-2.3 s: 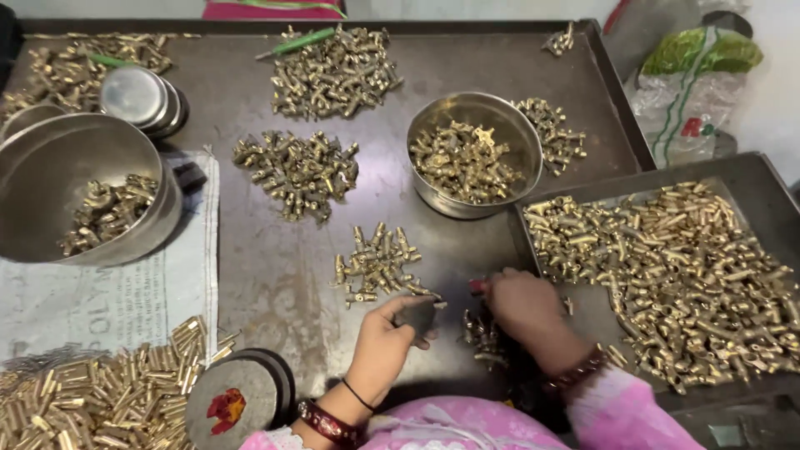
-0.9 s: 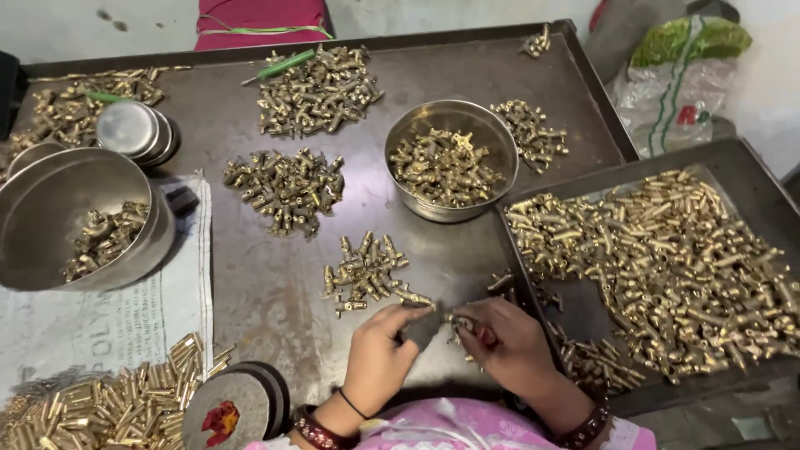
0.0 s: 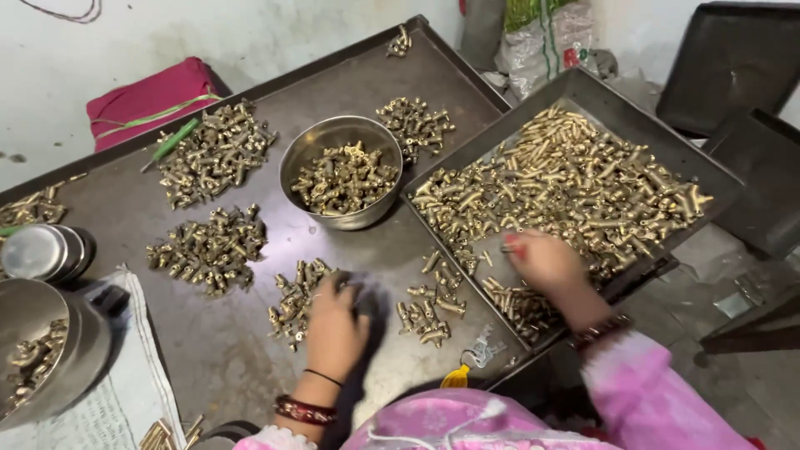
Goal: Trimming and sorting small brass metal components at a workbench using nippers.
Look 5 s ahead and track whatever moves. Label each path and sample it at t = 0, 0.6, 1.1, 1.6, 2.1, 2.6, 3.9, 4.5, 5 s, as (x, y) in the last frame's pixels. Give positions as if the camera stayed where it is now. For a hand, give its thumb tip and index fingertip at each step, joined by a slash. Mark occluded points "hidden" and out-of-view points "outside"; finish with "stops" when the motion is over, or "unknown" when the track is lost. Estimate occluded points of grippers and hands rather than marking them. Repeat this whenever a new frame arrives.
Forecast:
dark grey holder tool: (364, 297) (402, 330) (396, 346) (381, 349) (347, 355) (362, 347) (331, 312) (395, 333) (405, 351)
red cloth-wrapped nippers: (514, 246) (441, 327) (483, 328) (472, 311) (404, 313) (430, 303) (437, 312) (552, 251) (489, 260)
small brass fitting: hidden hidden (420, 333) (406, 326) (394, 326) (383, 326) hidden hidden hidden
left hand: (364, 303)/(360, 282) (398, 341)/(412, 311) (392, 354)/(405, 328) (395, 355)/(399, 337) (346, 365)/(352, 335) (363, 345)/(366, 329) (333, 318)/(337, 297) (389, 352)/(406, 322) (400, 360)/(413, 340)
right hand: (508, 247)/(518, 251) (430, 325)/(426, 309) (464, 333)/(454, 314) (463, 287)/(457, 290) (405, 312)/(410, 306) (408, 311)/(410, 303) (413, 308)/(412, 304) (532, 256)/(544, 254) (503, 269)/(510, 269)

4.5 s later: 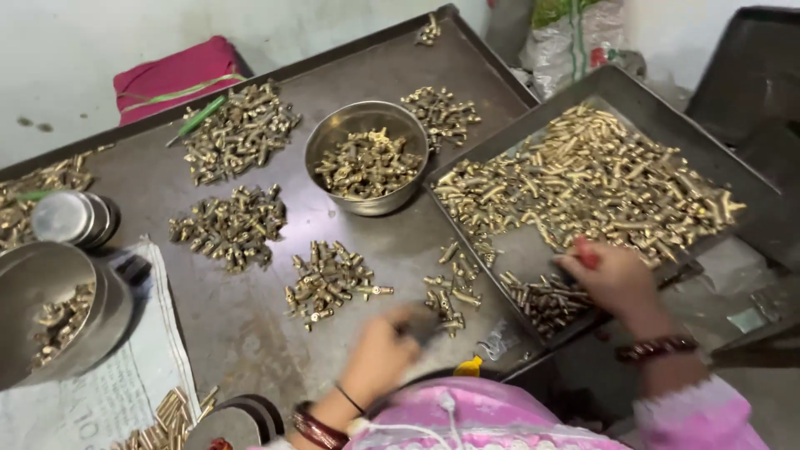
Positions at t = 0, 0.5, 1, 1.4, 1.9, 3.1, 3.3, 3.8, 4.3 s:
dark grey holder tool: (419, 325) (427, 344) (428, 329) (433, 355) (435, 367) (407, 342) (416, 364) (366, 351) (359, 353)
red cloth-wrapped nippers: (581, 257) (514, 262) (483, 317) (498, 366) (514, 396) (498, 319) (474, 371) (486, 302) (437, 282)
small brass fitting: hidden hidden (438, 304) (444, 330) (461, 349) (435, 320) (419, 323) (387, 328) (376, 330)
left hand: (411, 343)/(430, 316) (422, 352)/(435, 334) (437, 325)/(442, 300) (440, 353)/(445, 319) (439, 378)/(452, 337) (419, 340)/(425, 313) (427, 360)/(439, 345) (367, 360)/(374, 333) (363, 361)/(364, 331)
right hand: (560, 260)/(573, 259) (528, 272)/(535, 272) (451, 314)/(450, 293) (460, 346)/(463, 333) (473, 369)/(476, 360) (482, 316)/(482, 291) (456, 365)/(449, 345) (480, 304)/(473, 300) (438, 285)/(447, 280)

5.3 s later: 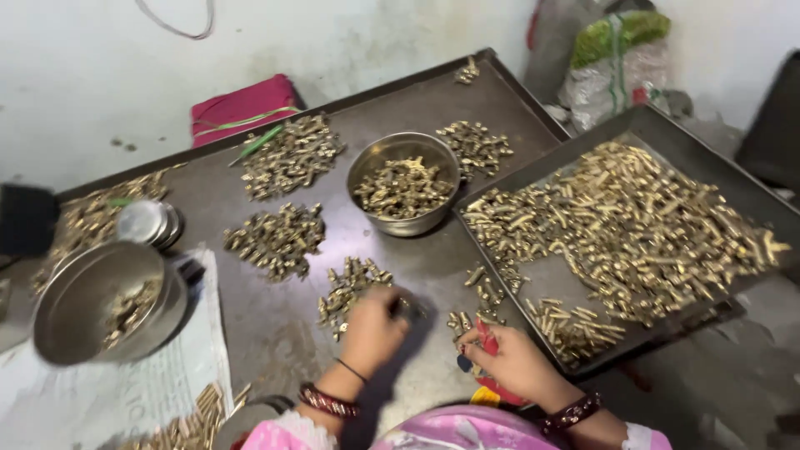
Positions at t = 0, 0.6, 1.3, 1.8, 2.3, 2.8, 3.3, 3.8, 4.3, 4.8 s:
dark grey holder tool: (408, 309) (420, 276) (451, 339) (450, 329) (398, 317) (418, 340) (423, 339) (434, 321) (409, 298) (470, 352)
red cloth-wrapped nippers: (485, 354) (564, 294) (522, 331) (499, 336) (457, 331) (488, 308) (490, 335) (473, 338) (592, 282) (568, 284)
small brass fitting: hidden hidden (476, 328) (443, 314) (416, 302) (436, 324) (447, 321) (448, 317) hidden hidden
left hand: (402, 317)/(408, 298) (407, 281)/(413, 258) (458, 344)/(468, 328) (456, 324)/(462, 318) (398, 329)/(408, 299) (419, 346)/(427, 322) (418, 345)/(428, 322) (427, 333)/(435, 298) (404, 303)/(397, 275) (460, 372)/(475, 331)
right hand: (465, 349)/(461, 348) (581, 306)/(578, 298) (492, 337)/(494, 317) (489, 320)/(489, 315) (462, 340)/(464, 329) (469, 306)/(468, 300) (469, 323)/(467, 323) (456, 319)/(456, 322) (567, 269)/(561, 264) (566, 288)/(579, 294)

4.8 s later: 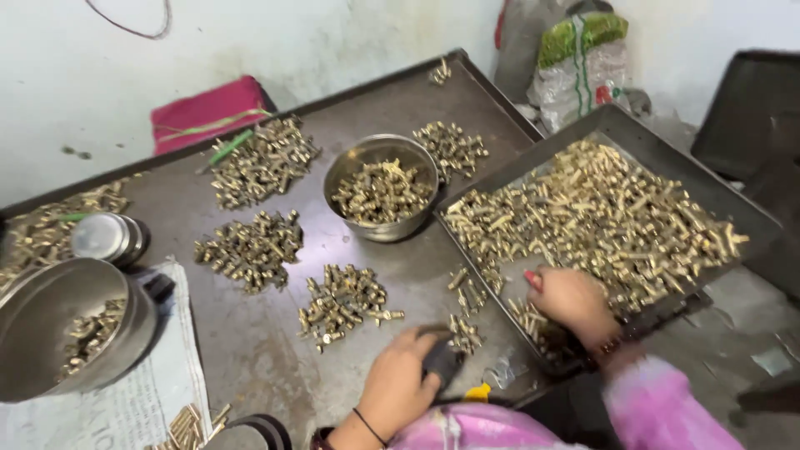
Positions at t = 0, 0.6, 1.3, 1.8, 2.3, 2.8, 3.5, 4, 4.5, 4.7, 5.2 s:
dark grey holder tool: (441, 359) (419, 346) (420, 348) (457, 359) (450, 372) (447, 372) (368, 334) (355, 283) (448, 361) (445, 366) (429, 349)
red cloth-wrapped nippers: (534, 281) (466, 341) (511, 351) (499, 383) (512, 360) (497, 359) (530, 325) (524, 332) (507, 288) (505, 283) (476, 336)
left hand: (432, 379)/(445, 337) (428, 342)/(434, 335) (427, 342)/(438, 329) (461, 356)/(468, 329) (452, 372)/(443, 355) (447, 375)/(453, 355) (361, 340)/(366, 315) (346, 288)/(347, 266) (449, 368)/(468, 352) (433, 377)/(454, 358) (420, 370)/(431, 319)
right hand: (532, 285)/(545, 290) (444, 341)/(443, 324) (501, 329)/(485, 320) (481, 375)/(468, 352) (490, 350)/(491, 335) (478, 358)/(476, 344) (514, 324)/(511, 300) (514, 341)/(523, 325) (514, 300)/(524, 298) (516, 301)/(524, 296) (464, 317)/(457, 310)

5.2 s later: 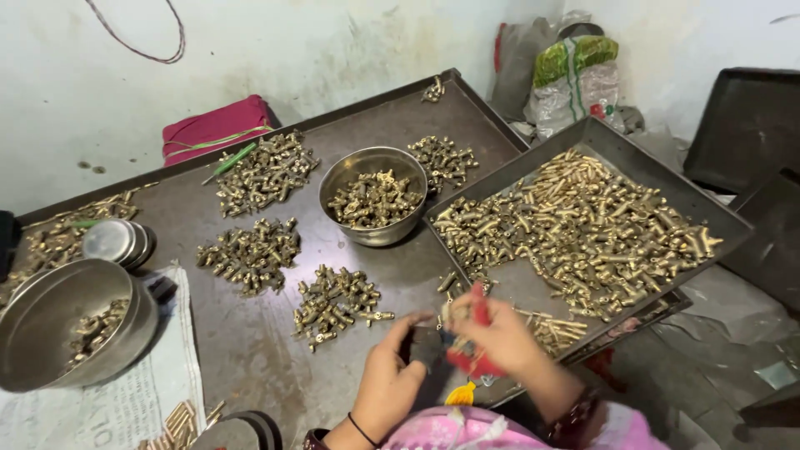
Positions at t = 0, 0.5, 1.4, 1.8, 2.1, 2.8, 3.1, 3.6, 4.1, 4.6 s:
dark grey holder tool: (425, 345) (420, 343) (407, 346) (382, 338) (385, 343) (408, 356) (340, 312) (420, 312) (434, 338) (431, 337)
red cloth-wrapped nippers: (471, 336) (462, 344) (507, 318) (432, 335) (443, 325) (460, 352) (474, 354) (513, 300) (508, 312) (474, 329)
small brass fitting: hidden (431, 327) (430, 326) (401, 321) (405, 326) (424, 339) hidden hidden hidden hidden
left hand: (416, 365)/(428, 316) (418, 347)/(430, 321) (416, 345)/(425, 329) (380, 350)/(393, 317) (384, 358)/(395, 325) (408, 365)/(418, 342) (339, 313)/(335, 294) (415, 321)/(423, 297) (441, 337)/(444, 312) (436, 331)/(442, 333)
right hand: (460, 318)/(454, 311) (444, 332)/(435, 338) (492, 308)/(496, 304) (431, 338)/(440, 330) (444, 328)/(458, 328) (442, 342)/(438, 341) (459, 349)/(453, 340) (509, 310)/(512, 298) (497, 300)/(495, 290) (471, 329)/(470, 309)

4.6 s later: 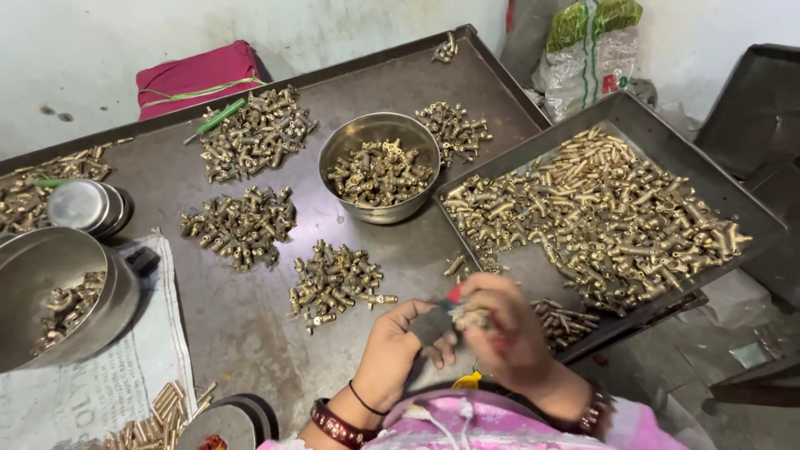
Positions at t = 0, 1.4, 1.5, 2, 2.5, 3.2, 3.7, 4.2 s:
dark grey holder tool: (430, 325) (403, 353) (411, 359) (413, 370) (357, 322) (308, 339) (408, 326) (465, 325)
red cloth-wrapped nippers: (480, 323) (477, 330) (484, 335) (479, 364) (469, 381) (536, 269) (517, 269) (508, 332)
small brass fitting: hidden (430, 332) (437, 336) (434, 348) (362, 308) (352, 326) stops
left hand: (436, 320)/(443, 322) (402, 366)/(412, 335) (406, 373)/(417, 344) (414, 378)/(418, 343) (362, 323)/(370, 308) (305, 351)/(316, 323) (402, 342)/(412, 309) (467, 340)/(477, 316)
right hand: (477, 322)/(477, 301) (459, 322)/(454, 317) (462, 326)/(458, 319) (459, 350)/(454, 344) (454, 389)/(447, 370) (528, 282)/(542, 278) (520, 276)/(527, 270) (494, 330)/(494, 311)

